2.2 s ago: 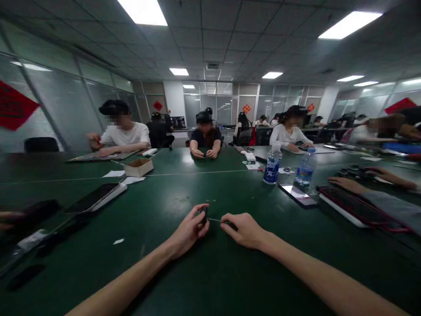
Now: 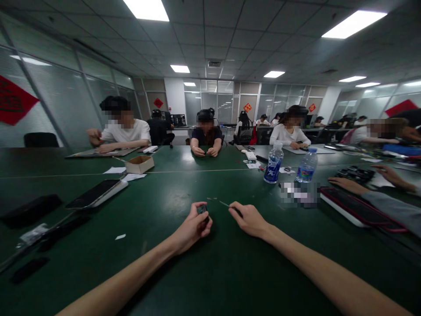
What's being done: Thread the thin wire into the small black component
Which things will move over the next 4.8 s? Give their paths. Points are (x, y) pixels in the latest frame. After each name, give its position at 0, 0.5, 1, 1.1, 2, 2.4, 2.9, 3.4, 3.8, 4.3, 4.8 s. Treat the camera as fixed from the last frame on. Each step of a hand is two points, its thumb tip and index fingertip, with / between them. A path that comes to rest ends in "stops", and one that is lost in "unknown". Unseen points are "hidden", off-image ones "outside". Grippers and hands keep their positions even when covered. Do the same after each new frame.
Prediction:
small black component: (202, 212) (205, 212) (207, 215) (206, 215) (205, 215) (200, 223) (202, 222) (205, 221) (208, 221) (211, 221) (214, 220)
thin metal tool with black handle: (231, 208) (227, 216) stops
left hand: (207, 211)/(208, 206) (210, 217)/(211, 204) (207, 211)/(215, 208) (207, 210)/(216, 209) (210, 214)/(216, 209) (204, 209)/(213, 209) (206, 211)/(215, 211) stops
right hand: (233, 210)/(231, 210) (228, 220)/(227, 218) stops

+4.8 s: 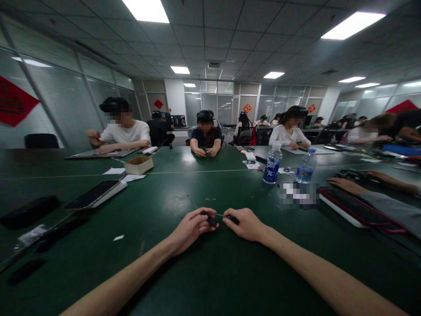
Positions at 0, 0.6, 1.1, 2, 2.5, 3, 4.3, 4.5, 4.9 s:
small black component: (212, 220) (215, 222) (216, 221) (206, 213) stops
left hand: (208, 215)/(215, 212) (212, 221)/(217, 217) (212, 224)/(215, 219) (207, 222)/(211, 208) (208, 216)/(211, 207) (209, 217)/(212, 205) (208, 213)/(212, 208) stops
right hand: (226, 221)/(224, 218) (229, 213)/(228, 212) (228, 214)/(227, 212) (228, 217)/(226, 215) (227, 218)/(227, 216) (227, 219)/(226, 217) stops

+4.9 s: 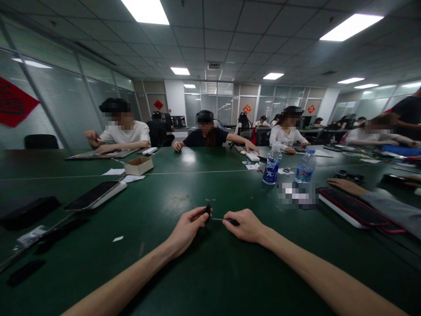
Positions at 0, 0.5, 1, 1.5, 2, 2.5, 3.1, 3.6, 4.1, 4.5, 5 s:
small black component: (208, 212) (207, 213) (206, 213) (207, 215) (207, 217) (206, 220) (206, 223) (204, 219) (204, 220) (207, 223) (205, 218)
thin metal tool with black handle: (225, 220) (225, 220) (225, 220) (226, 220) (226, 224) (226, 228) (226, 228) (225, 228) (225, 228) (227, 231) (224, 228)
left hand: (209, 215)/(212, 209) (209, 217)/(213, 210) (208, 217)/(212, 213) (210, 220)/(212, 215) (210, 222)/(212, 218) (210, 226)/(213, 222) (210, 230)/(207, 224) (207, 222)/(205, 219) (207, 224)/(207, 218) (211, 229)/(214, 219) (207, 220)/(210, 216)
right hand: (226, 223)/(225, 222) (227, 223)/(225, 222) (227, 222)/(226, 222) (227, 223)/(226, 222) (227, 226)/(226, 227) (227, 229)/(226, 231) (227, 232)/(229, 232) (224, 229)/(222, 232) (227, 231)/(224, 233) (229, 233)/(228, 235) (224, 228)/(221, 234)

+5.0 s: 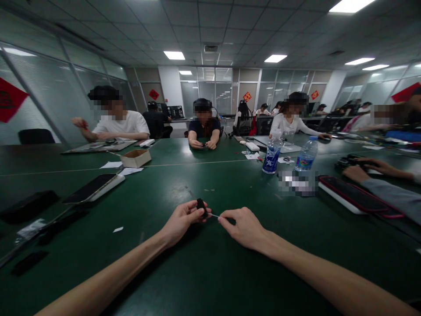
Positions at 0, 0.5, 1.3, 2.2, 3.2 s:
thin metal tool with black handle: (222, 218) (220, 217) (262, 178) (259, 170) (225, 204)
small flat black piece: hidden hidden (243, 184) (260, 174) (221, 201)
left hand: (205, 210)/(208, 206) (202, 207)/(206, 203) (203, 209)/(206, 207) (198, 206)/(189, 224) (209, 217)/(208, 215)
right hand: (221, 217)/(219, 223) (219, 216)/(216, 222) (262, 177)/(260, 182) (260, 175)/(263, 172) (228, 208)/(224, 200)

